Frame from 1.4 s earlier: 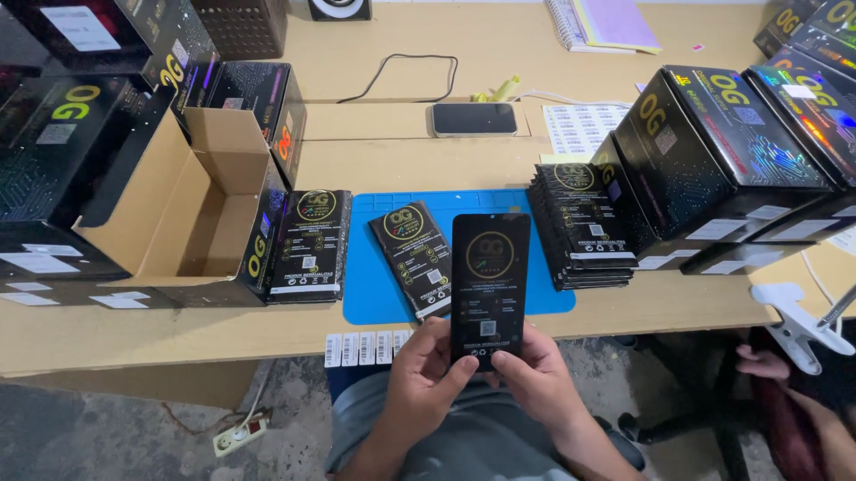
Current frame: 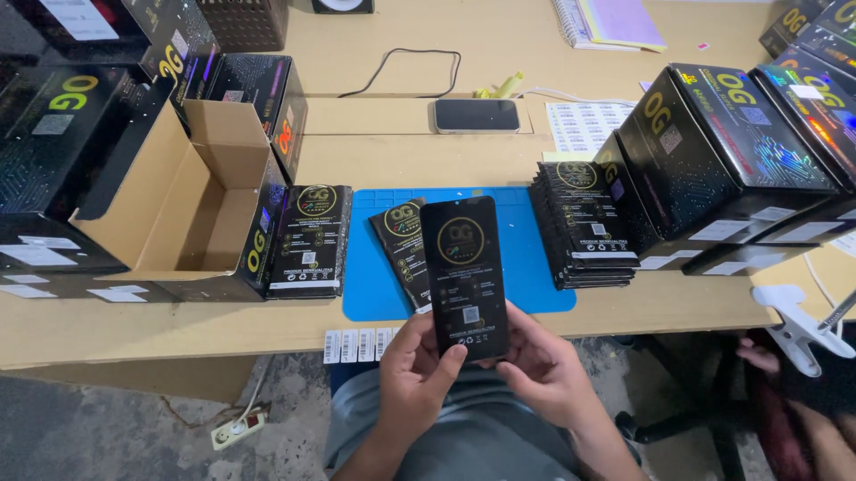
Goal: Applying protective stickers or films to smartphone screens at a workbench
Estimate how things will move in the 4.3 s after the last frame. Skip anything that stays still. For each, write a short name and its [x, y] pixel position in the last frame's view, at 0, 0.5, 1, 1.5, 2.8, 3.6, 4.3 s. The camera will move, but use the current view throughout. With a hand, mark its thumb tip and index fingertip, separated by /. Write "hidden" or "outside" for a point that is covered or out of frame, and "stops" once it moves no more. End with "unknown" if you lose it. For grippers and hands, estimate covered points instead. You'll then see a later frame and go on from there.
black smartphone screen panel with orange flex cable: [464, 278] [479, 282] [528, 322] [529, 327] [430, 299] [477, 313] [491, 323]
small white barcode sticker: hidden hidden hidden hidden [527, 337] [555, 348] [510, 301]
left hand: [462, 345]/[458, 317] [473, 349]/[469, 327] [484, 368]/[496, 347] [480, 350]/[493, 336] [409, 349]/[447, 314] [464, 387]/[484, 332] [481, 391]/[499, 326]
right hand: [496, 364]/[495, 300] [497, 362]/[500, 302] [524, 353]/[510, 345] [512, 362]/[510, 354] [549, 383]/[521, 362] [577, 363]/[577, 361] [498, 300]/[545, 307]

